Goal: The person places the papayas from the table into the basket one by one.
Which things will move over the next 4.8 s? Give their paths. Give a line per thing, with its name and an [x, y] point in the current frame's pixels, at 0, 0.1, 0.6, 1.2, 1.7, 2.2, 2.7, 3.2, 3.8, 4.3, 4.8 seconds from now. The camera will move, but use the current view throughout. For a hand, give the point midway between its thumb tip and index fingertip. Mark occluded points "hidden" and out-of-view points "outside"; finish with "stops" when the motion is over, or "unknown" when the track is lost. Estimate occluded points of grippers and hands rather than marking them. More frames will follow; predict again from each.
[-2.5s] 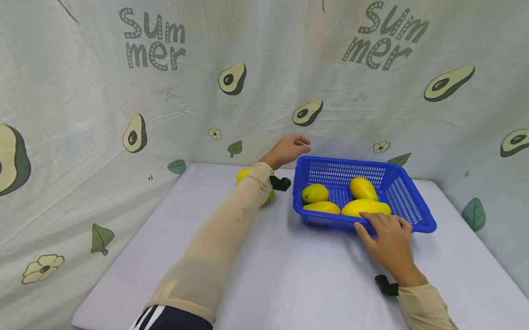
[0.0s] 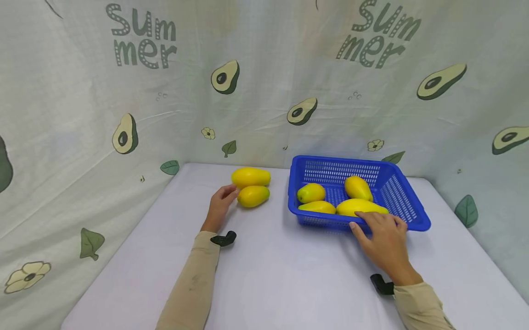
yellow papaya with green tip: [254, 196] [254, 196] [254, 197] [254, 195] [255, 195] [257, 198] [254, 195] [256, 192] [256, 190] [260, 185] [263, 185]
left hand: [237, 188] [237, 190] [245, 193] [248, 195] [248, 195] [249, 196] [246, 194] [250, 190] [250, 189] [253, 183] [259, 184]

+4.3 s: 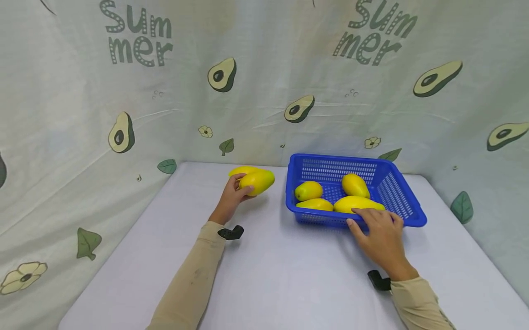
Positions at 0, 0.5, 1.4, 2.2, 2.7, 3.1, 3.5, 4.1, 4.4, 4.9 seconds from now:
yellow papaya with green tip: [257, 182] [261, 183] [272, 169] [284, 164] [292, 157] [299, 154] [304, 154] [312, 145] [318, 142] [327, 141]
left hand: [251, 181] [257, 182] [270, 166] [283, 162] [292, 153] [301, 152] [307, 151] [316, 146] [321, 142] [330, 141]

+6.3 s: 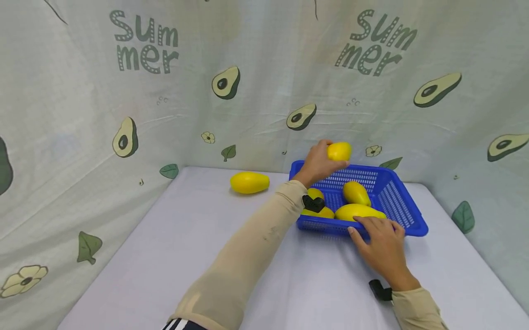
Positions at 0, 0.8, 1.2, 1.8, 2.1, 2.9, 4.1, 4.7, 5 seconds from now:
yellow papaya with green tip: [338, 153] [334, 197] stops
left hand: [344, 152] [334, 171] [311, 175] [275, 173] [262, 174] [240, 176] [247, 179] [244, 180] [243, 179]

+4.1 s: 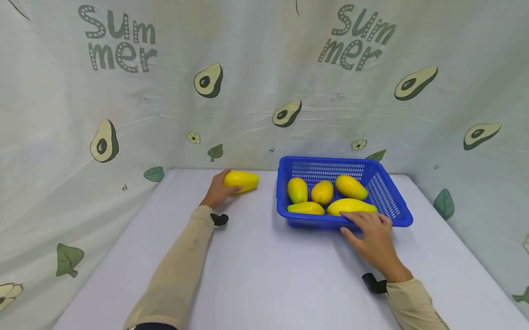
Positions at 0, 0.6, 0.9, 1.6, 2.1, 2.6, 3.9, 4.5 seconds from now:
large yellow papaya: [241, 181] [238, 180] [237, 180] [234, 181] [229, 179] [233, 183] [247, 168] [253, 156]
left hand: [235, 178] [232, 180] [230, 179] [228, 179] [222, 179] [227, 181] [240, 167] [245, 154]

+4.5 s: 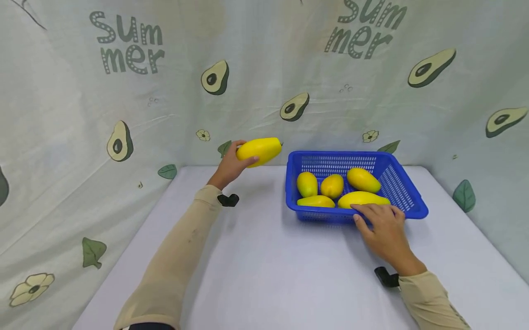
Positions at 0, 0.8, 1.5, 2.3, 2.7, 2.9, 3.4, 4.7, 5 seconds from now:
large yellow papaya: [259, 151] [273, 143] [284, 137] [296, 134] [300, 134] [303, 136] [308, 140] [330, 169] [330, 169]
left hand: [252, 149] [268, 138] [280, 131] [292, 126] [296, 127] [299, 129] [304, 131] [309, 143] [324, 156]

